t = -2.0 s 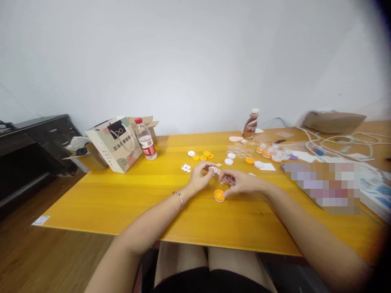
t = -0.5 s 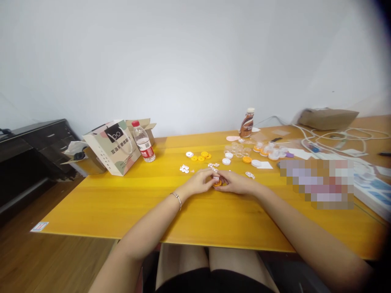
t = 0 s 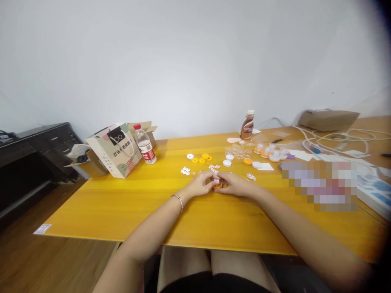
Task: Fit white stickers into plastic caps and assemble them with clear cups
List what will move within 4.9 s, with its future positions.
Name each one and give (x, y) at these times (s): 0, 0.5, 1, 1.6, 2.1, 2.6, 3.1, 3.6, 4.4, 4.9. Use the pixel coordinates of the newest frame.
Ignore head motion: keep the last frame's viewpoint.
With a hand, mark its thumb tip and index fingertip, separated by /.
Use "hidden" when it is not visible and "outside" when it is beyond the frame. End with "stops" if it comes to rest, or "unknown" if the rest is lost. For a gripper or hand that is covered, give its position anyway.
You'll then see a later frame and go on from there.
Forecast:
orange plastic cap: (218, 186) (218, 174) (225, 178) (224, 175) (223, 180) (222, 180) (220, 184) stops
white printed sticker: (216, 179) (216, 169) (224, 175) (221, 172) (219, 175) (218, 177) stops
small clear plastic cup: hidden hidden (230, 151) (213, 167) (216, 174) (216, 177) (215, 179) (215, 177) (214, 182) (215, 178)
left hand: (218, 182)/(219, 183) (212, 155)/(216, 153) (229, 153)/(233, 149) (212, 168)/(211, 163) (218, 177)/(217, 171) (217, 179)/(217, 172) (216, 181)/(215, 176) (212, 172)/(219, 167) (217, 177)/(211, 178) (214, 178)/(215, 170)
right hand: (217, 189)/(216, 184) (218, 178)/(218, 173) (226, 184)/(222, 176) (222, 179)/(218, 173) (221, 184)/(215, 178) (220, 184)/(216, 180) (218, 187)/(216, 187) (217, 185)/(212, 186) (214, 188)/(210, 188) (216, 185)/(209, 182)

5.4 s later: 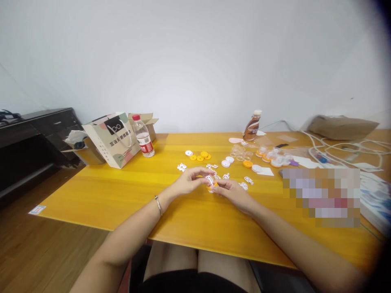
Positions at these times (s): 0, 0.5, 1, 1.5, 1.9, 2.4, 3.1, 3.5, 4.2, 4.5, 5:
left hand: (210, 181)/(215, 174) (209, 179)/(209, 178) (208, 184)/(213, 177) (212, 180)/(203, 181) (211, 177)/(212, 171) (207, 169)/(212, 165) (213, 176)/(207, 173) (210, 175)/(210, 168) (209, 181)/(212, 171) (210, 191)/(217, 174) (210, 182)/(210, 179)
right hand: (210, 187)/(208, 191) (208, 191)/(208, 191) (210, 189)/(208, 191) (209, 189)/(206, 185) (211, 185)/(208, 187) (215, 182)/(214, 187) (209, 183)/(207, 182) (210, 184)/(207, 185) (209, 186)/(206, 179) stops

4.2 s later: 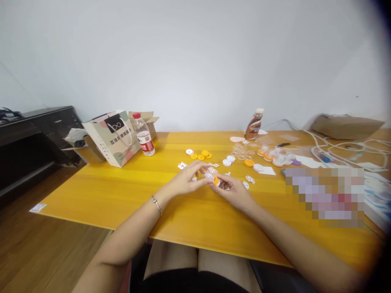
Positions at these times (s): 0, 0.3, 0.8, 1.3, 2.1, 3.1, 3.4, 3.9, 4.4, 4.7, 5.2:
orange plastic cap: (216, 181) (215, 183) (215, 183) (215, 185) (262, 153) (269, 159) stops
small clear plastic cup: (210, 176) (209, 178) (210, 179) (210, 182) (265, 149) (274, 154) stops
white plastic disc: hidden hidden hidden hidden hidden (188, 167) (210, 190) (209, 191) (209, 191) (209, 191) hidden
orange plastic cap: (194, 156) (194, 156) (194, 156) (194, 156) (194, 156) (194, 156) (194, 156) (194, 156) (195, 159) (202, 166) (213, 192)
left hand: (210, 180)/(213, 169) (211, 190)/(218, 173) (211, 181)/(211, 178) (213, 183)/(209, 181) (205, 171)/(205, 158) (189, 167)/(189, 168) (213, 191)/(211, 191) (196, 166)/(197, 161) (194, 163)/(197, 163) (200, 167)/(203, 166) (212, 187)/(215, 189)
right hand: (210, 185)/(207, 178) (211, 185)/(209, 181) (211, 186)/(209, 179) (211, 189)/(208, 183) (263, 153)/(270, 149) (268, 159)/(276, 158) (268, 159)/(276, 157) (267, 156)/(276, 153) stops

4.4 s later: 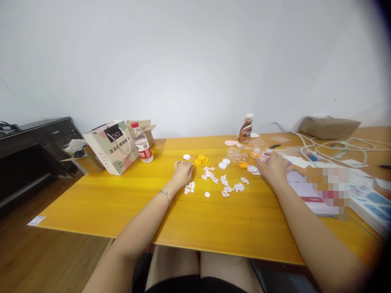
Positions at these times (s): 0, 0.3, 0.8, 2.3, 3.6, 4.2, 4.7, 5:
orange plastic cap: (191, 164) (197, 170) (208, 193) (207, 192) (210, 191) (209, 189) stops
left hand: (191, 168)/(194, 168) (196, 171)/(199, 171) (209, 190)/(212, 192) (188, 172)/(187, 176) (210, 190)/(209, 191) (208, 192)/(209, 192) (206, 191)/(209, 190) (205, 190)/(209, 189)
right hand: (257, 158)/(265, 155) (257, 158)/(264, 155) (257, 158)/(264, 155) (210, 196)/(210, 192) (209, 195)/(209, 190) (209, 193)/(206, 186) (209, 192)/(204, 185) (210, 189)/(206, 185)

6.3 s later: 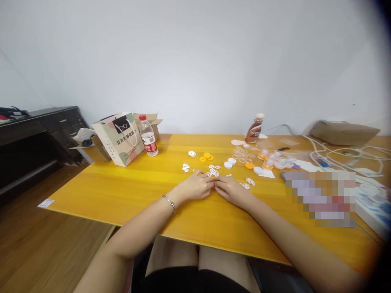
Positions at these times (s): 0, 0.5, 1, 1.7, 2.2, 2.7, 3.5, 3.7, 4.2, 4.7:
orange plastic cap: (213, 183) (212, 183) (212, 174) (210, 176) (209, 178) (207, 178) (211, 176) stops
small white plastic piece: hidden hidden hidden hidden hidden (190, 178) (208, 172) (208, 174) hidden hidden
left hand: (211, 189)/(212, 188) (213, 183)/(212, 183) (208, 175)/(209, 175) (190, 182)/(192, 181) (190, 180)/(192, 181) (189, 181)/(191, 182) (204, 174)/(207, 172) (206, 178)/(208, 176) (208, 179)/(212, 179) (197, 177)/(199, 179)
right hand: (215, 187)/(212, 190) (215, 187)/(211, 188) (208, 177)/(208, 171) (210, 179)/(211, 174) (209, 182)/(209, 175) (209, 181)/(208, 175) (213, 179)/(211, 172) (213, 179)/(211, 171) (214, 175)/(214, 171) (212, 175)/(214, 172)

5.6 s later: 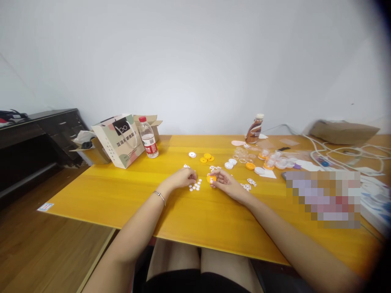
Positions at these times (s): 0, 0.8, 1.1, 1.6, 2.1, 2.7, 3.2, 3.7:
orange plastic cap: (211, 178) (212, 179) (211, 180) (211, 180) (211, 182) (211, 182) (225, 164) (228, 163)
small white plastic piece: (211, 181) (211, 181) (211, 182) hidden hidden hidden (225, 164) (228, 163)
small white plastic piece: (196, 180) (200, 174) (202, 174) (208, 178) (209, 178) (208, 184) hidden hidden
left hand: (194, 181)/(196, 182) (199, 175)/(201, 177) (201, 174)/(203, 175) (208, 177)/(209, 179) (209, 179)/(208, 180) (210, 179)/(207, 177) (215, 167)/(217, 166) (226, 168)/(227, 167)
right hand: (211, 181)/(212, 176) (212, 182)/(212, 176) (212, 183)/(212, 177) (211, 182)/(215, 175) (210, 184)/(214, 177) (210, 185)/(212, 179) (225, 167)/(225, 160) (225, 166)/(229, 159)

